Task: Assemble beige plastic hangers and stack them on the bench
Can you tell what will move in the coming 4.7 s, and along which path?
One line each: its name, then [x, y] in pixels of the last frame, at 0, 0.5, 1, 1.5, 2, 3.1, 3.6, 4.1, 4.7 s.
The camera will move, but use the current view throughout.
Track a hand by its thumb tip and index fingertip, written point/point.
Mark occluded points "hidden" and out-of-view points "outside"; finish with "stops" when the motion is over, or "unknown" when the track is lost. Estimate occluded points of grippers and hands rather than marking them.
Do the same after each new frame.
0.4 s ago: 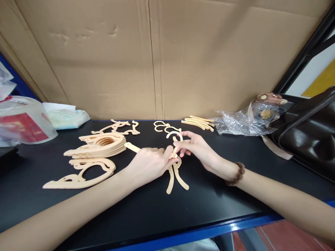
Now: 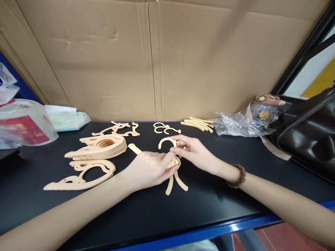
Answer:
beige plastic hanger hook: [172, 142] [169, 127] [162, 129] [164, 131] [165, 133] [165, 137] [162, 138] [165, 136] [171, 143]
beige plastic hanger arm: [147, 155] [139, 152] [143, 153] [146, 159] [145, 163] [142, 166] [146, 167] [147, 167] [159, 163]
beige plastic hanger arm: hidden [186, 149] [185, 142] [182, 144] [181, 146] [180, 151] [180, 152] [180, 152] [188, 148]
left hand: [175, 164]/[170, 161] [160, 146]/[160, 145] [163, 145]/[164, 143] [161, 141]/[169, 144] [165, 144]/[174, 146] [166, 149]/[170, 152] [168, 153]/[171, 155] [168, 152]/[172, 152] [172, 160]/[174, 157]
right hand: [172, 148]/[168, 141] [183, 139]/[185, 140] [182, 143]/[181, 144] [177, 147]/[175, 148] [177, 151]/[174, 149] [177, 156]/[172, 154] [177, 158]/[171, 156] [177, 157]/[171, 155] [182, 154]/[194, 151]

